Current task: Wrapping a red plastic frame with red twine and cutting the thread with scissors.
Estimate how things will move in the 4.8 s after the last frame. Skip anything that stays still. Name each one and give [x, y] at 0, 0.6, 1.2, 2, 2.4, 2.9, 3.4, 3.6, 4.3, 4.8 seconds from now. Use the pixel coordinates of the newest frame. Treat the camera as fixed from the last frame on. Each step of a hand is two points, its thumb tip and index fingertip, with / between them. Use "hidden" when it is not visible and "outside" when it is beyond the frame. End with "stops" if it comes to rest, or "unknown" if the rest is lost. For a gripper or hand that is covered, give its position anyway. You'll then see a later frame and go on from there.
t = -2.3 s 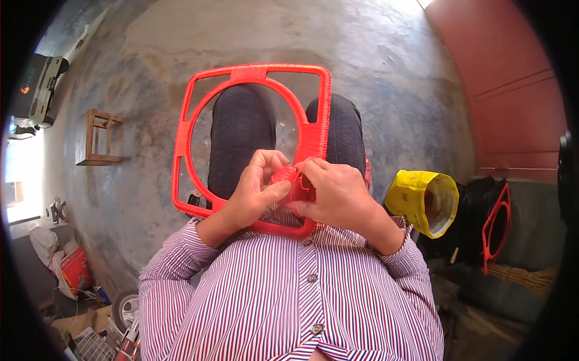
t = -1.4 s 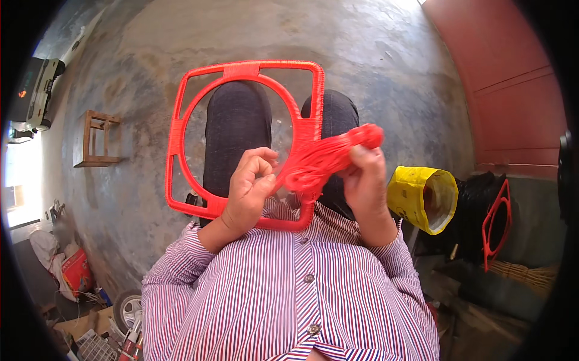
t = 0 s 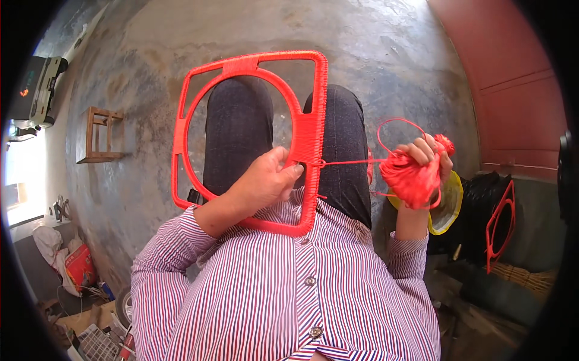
red plastic frame with round opening: [246, 139] [251, 139] [268, 128] [279, 125] [284, 124] [275, 128] [284, 123] [280, 124] [271, 123] [255, 132]
bundle of red twine: [414, 174] [389, 182] [325, 188] [331, 196] stops
red-handled scissors: hidden hidden hidden hidden hidden hidden [433, 198] [438, 202] [448, 195] [408, 176]
left hand: [304, 165]/[302, 162] [303, 171]/[305, 176] [268, 140]/[282, 156] [291, 142]/[287, 159] [295, 144]/[289, 161] [288, 147]/[285, 165] [298, 145]/[292, 162] [292, 148]/[289, 165] [292, 150]/[292, 165] [305, 140]/[311, 150]
right hand: [446, 154]/[438, 153] [390, 159]/[393, 157] [288, 213]/[289, 195] [400, 199]/[398, 203] [389, 206]/[389, 211] [398, 205]/[397, 211] [431, 200]/[431, 197] [438, 203]/[436, 201] [451, 199]/[446, 192] [418, 169]/[395, 169]

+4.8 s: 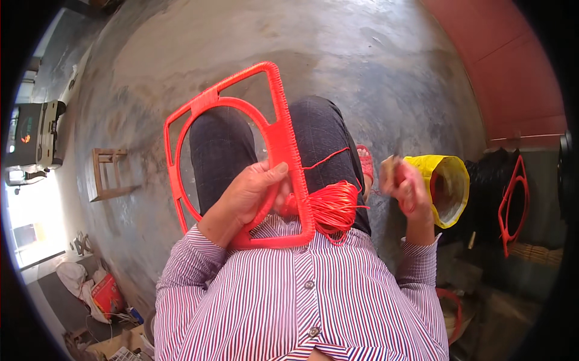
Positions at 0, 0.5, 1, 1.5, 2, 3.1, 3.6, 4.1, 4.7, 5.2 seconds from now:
red plastic frame with round opening: [233, 162] [230, 160] [228, 160] [227, 161] [232, 164] [235, 153] [230, 155] [237, 149] [238, 128] [237, 120]
bundle of red twine: [329, 207] [329, 207] [329, 207] [329, 207] [329, 207] [352, 195] [453, 188] [431, 187] [437, 189] [448, 193]
red-handled scissors: [400, 179] [343, 210] [336, 212] [335, 206] [324, 195] [363, 162] [481, 194] hidden hidden hidden
left hand: [282, 163]/[292, 169] [288, 169]/[309, 149] [288, 173]/[312, 158] [293, 180]/[298, 182] [300, 182]/[306, 176] [243, 163]/[245, 160] [241, 157]/[244, 157] [258, 162]/[255, 158] [302, 189]/[299, 181] [309, 192]/[316, 176]
right hand: [409, 171]/[386, 173] [358, 224]/[343, 232] [359, 224]/[347, 237] [346, 224]/[343, 227] [315, 222]/[340, 185] [352, 182]/[357, 172] [467, 191]/[472, 185] [424, 185]/[426, 197] [432, 150]/[430, 148] [322, 162]/[310, 151]

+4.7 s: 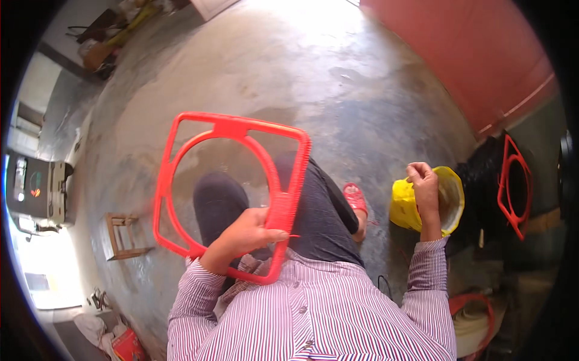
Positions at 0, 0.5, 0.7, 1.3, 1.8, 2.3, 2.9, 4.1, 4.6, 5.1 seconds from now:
red plastic frame with round opening: [226, 194] [225, 188] [227, 187] [228, 190] [236, 189] [244, 188] [254, 190] [252, 196] [257, 196] [267, 194]
left hand: [287, 236]/[285, 229] [295, 237]/[299, 222] [298, 240]/[302, 224] [282, 266]/[287, 253] [285, 268]/[291, 257] [287, 271]/[296, 258] [288, 271]/[298, 259] [236, 137]/[224, 126] [238, 130]/[237, 131] [220, 134]/[221, 123]
right hand: [409, 168]/[407, 168] [299, 210]/[289, 202] [303, 211]/[294, 205] [290, 133]/[287, 141] [303, 119]/[298, 138] [305, 113]/[304, 135] [302, 73]/[294, 98] [308, 121]/[307, 130] [314, 124]/[313, 133] [317, 160]/[309, 165]

